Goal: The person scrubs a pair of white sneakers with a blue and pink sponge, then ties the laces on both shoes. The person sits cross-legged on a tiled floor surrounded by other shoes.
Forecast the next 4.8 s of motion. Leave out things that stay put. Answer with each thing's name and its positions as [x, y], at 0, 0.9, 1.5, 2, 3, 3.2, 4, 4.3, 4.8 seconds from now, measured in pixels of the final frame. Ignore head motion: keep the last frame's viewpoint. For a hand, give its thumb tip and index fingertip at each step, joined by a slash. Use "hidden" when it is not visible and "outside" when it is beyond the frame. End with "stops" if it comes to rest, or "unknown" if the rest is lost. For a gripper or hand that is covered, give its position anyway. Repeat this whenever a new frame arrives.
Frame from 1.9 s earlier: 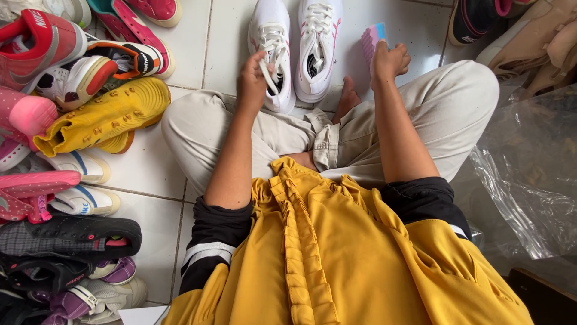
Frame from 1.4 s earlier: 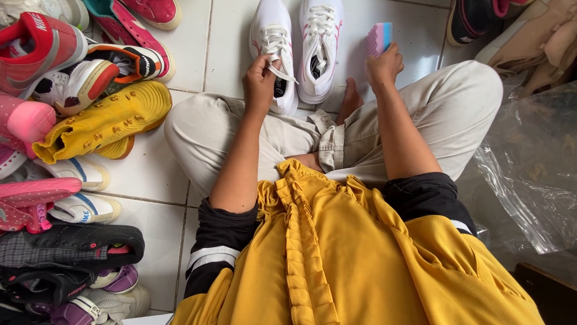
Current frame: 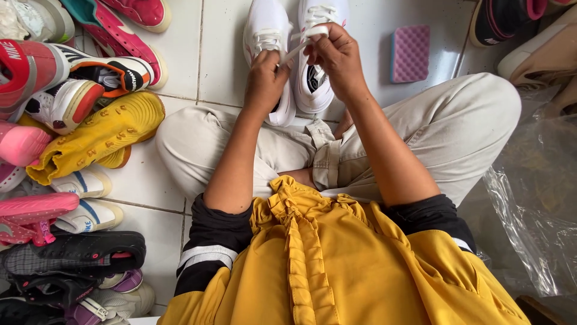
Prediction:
white sneaker with pink stripes: [316, 59] [318, 46] [322, 49] [329, 53] [334, 63] [336, 59] [319, 49] [312, 48] [311, 50]
white sneaker with pink stripes: [268, 47] [264, 58] stops
left hand: [290, 63]/[281, 64] [277, 59]/[252, 33] [306, 78]/[297, 58] [303, 82]/[320, 57] [329, 62]/[328, 56] [317, 59]/[321, 67] [275, 53]/[287, 60] [238, 47]/[254, 48] [215, 40]/[215, 28]
right hand: [313, 33]/[309, 39] [309, 82]/[325, 86] [312, 88]/[315, 95] [307, 125]/[316, 133] outside/[332, 1] unknown

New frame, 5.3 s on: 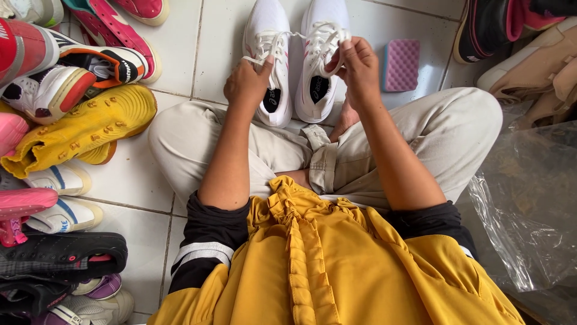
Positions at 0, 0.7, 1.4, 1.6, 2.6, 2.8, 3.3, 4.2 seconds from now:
white sneaker with pink stripes: [322, 56] [327, 48] [326, 51] [328, 49] [332, 43] [333, 43] [328, 52] [330, 45]
left hand: [269, 57]/[256, 70] [280, 33]/[286, 30] [276, 45]/[272, 39] [278, 13]/outside [296, 57]/[294, 64] [316, 69]/[325, 49] [323, 72]/[315, 69] [326, 72]/[329, 74]
right hand: [342, 43]/[339, 51] [314, 63]/[316, 74] [313, 64]/[315, 73] [315, 63]/[316, 72] [314, 59]/[316, 50] [319, 60]/[322, 50] [337, 43]/[344, 31] [324, 53]/[327, 54]

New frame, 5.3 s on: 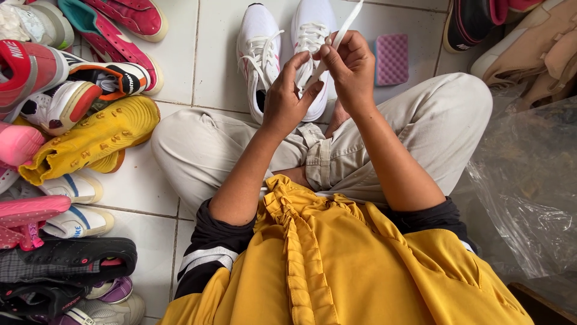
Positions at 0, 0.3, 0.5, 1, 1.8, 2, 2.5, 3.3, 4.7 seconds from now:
left hand: [320, 82]/[308, 55] [310, 76]/[307, 64] [299, 71]/[299, 68] [273, 67]/[276, 58] [305, 75]/[311, 80] [295, 74]/[305, 74] [298, 73]/[296, 71] [307, 79]/[307, 71] [301, 76]/[302, 75]
right hand: [321, 48]/[325, 48] [306, 67]/[313, 75] [310, 63]/[305, 53] [328, 52]/[328, 42] [303, 69]/[304, 63] [302, 74]/[300, 58] [312, 77]/[309, 79] [307, 75]/[301, 82] [307, 65]/[315, 75]

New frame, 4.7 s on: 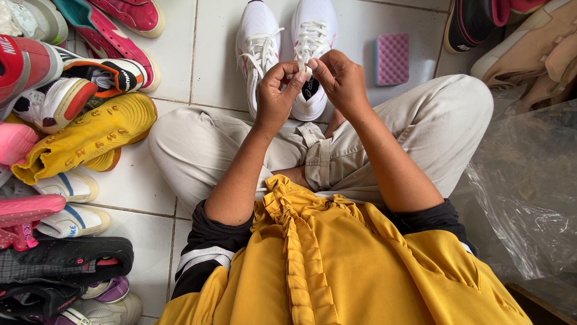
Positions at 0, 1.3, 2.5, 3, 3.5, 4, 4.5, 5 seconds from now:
left hand: [304, 73]/[305, 72] [309, 84]/[305, 82] [300, 72]/[298, 71] [299, 75]/[300, 81] [296, 74]/[298, 77] [306, 79]/[299, 80] [296, 72]/[299, 78] [287, 93]/[297, 85]
right hand: [310, 62]/[318, 73] [309, 69]/[315, 63] [306, 80]/[305, 70] [308, 78]/[302, 59] [322, 67]/[313, 54] [325, 67]/[315, 55] [323, 65]/[315, 56] [329, 64]/[317, 53]

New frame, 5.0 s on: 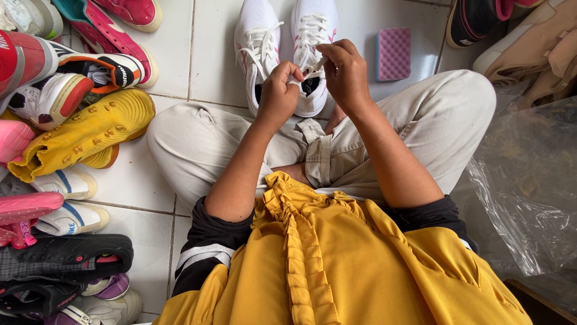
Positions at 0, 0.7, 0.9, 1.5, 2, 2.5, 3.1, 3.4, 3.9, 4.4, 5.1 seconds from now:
white sneaker with pink stripes: [312, 50] [314, 52] [313, 49] [311, 50] [307, 52] [297, 37] stops
white sneaker with pink stripes: [258, 50] [258, 50] [258, 50] [258, 50] [253, 59] [250, 57] [225, 65] [227, 69] [215, 67] [219, 63] [218, 61]
left hand: [287, 87]/[298, 79] [302, 81]/[290, 35] [315, 67]/[303, 44] [301, 61]/[297, 60] [231, 55]/[221, 44] [252, 43]/[248, 47] [232, 36]/[236, 23] [233, 52]/[235, 40] [235, 50]/[246, 44] [253, 60]/[257, 55] [247, 68]/[260, 70]
right hand: [331, 57]/[318, 45] [332, 42]/[345, 15] [323, 55]/[335, 25] [331, 45]/[342, 15] [326, 22]/[323, 23] [276, 34]/[279, 39] [241, 33]/[247, 34] [245, 61]/[234, 56] [266, 52]/[248, 34] [247, 63]/[243, 54] [251, 63]/[255, 59]

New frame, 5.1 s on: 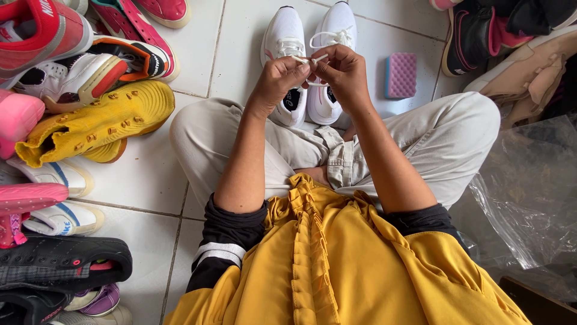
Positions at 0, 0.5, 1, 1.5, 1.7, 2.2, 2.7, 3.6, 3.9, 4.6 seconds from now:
left hand: [305, 65]/[315, 69] [299, 57]/[287, 36] [310, 62]/[309, 54] [315, 65]/[313, 61] [305, 58]/[304, 57] [303, 56]/[298, 61] [309, 61]/[294, 36] [307, 62]/[284, 29] [311, 63]/[295, 36] [310, 61]/[312, 60]
right hand: [308, 61]/[311, 59] [307, 75]/[307, 71] [316, 75]/[319, 81] [319, 59]/[321, 69] [323, 53]/[327, 60] [329, 46]/[330, 53] [314, 58]/[316, 53] [311, 66]/[307, 54] [318, 65]/[315, 64] [316, 61]/[319, 69]

